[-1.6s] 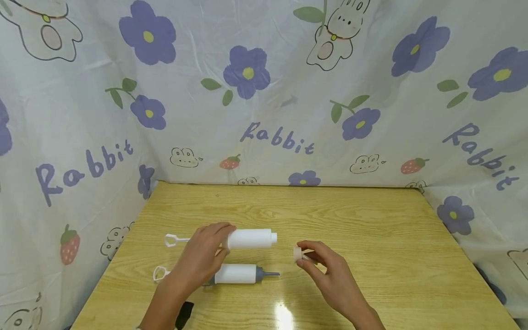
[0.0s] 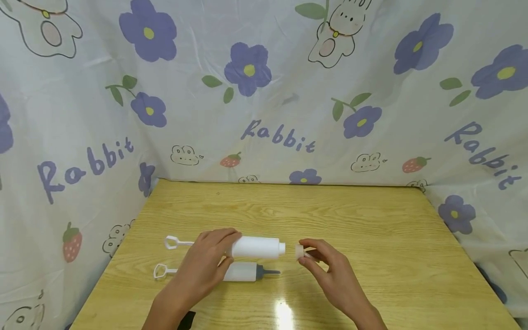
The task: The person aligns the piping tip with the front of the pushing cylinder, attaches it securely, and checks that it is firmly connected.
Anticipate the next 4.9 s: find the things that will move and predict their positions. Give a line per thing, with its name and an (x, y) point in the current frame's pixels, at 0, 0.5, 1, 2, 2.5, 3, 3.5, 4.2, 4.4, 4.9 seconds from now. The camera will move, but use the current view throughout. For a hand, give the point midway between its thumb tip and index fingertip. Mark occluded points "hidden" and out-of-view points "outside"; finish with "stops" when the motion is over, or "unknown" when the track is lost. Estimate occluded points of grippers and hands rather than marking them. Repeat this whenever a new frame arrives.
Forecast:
white pushing cylinder with plunger: (248, 247) (250, 249) (252, 250) (256, 252) stops

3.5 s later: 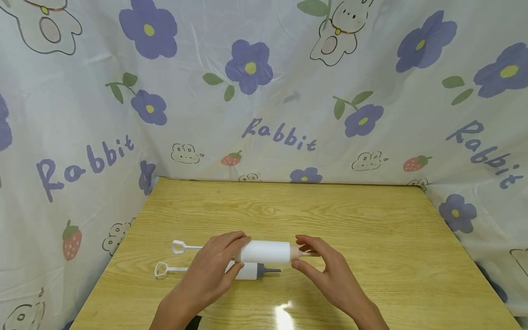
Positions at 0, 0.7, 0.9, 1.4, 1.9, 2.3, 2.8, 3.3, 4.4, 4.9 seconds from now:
left hand: (241, 252) (240, 252) (240, 252) (240, 251) (240, 251) (240, 252) (240, 252) (241, 252) (251, 247) (252, 243)

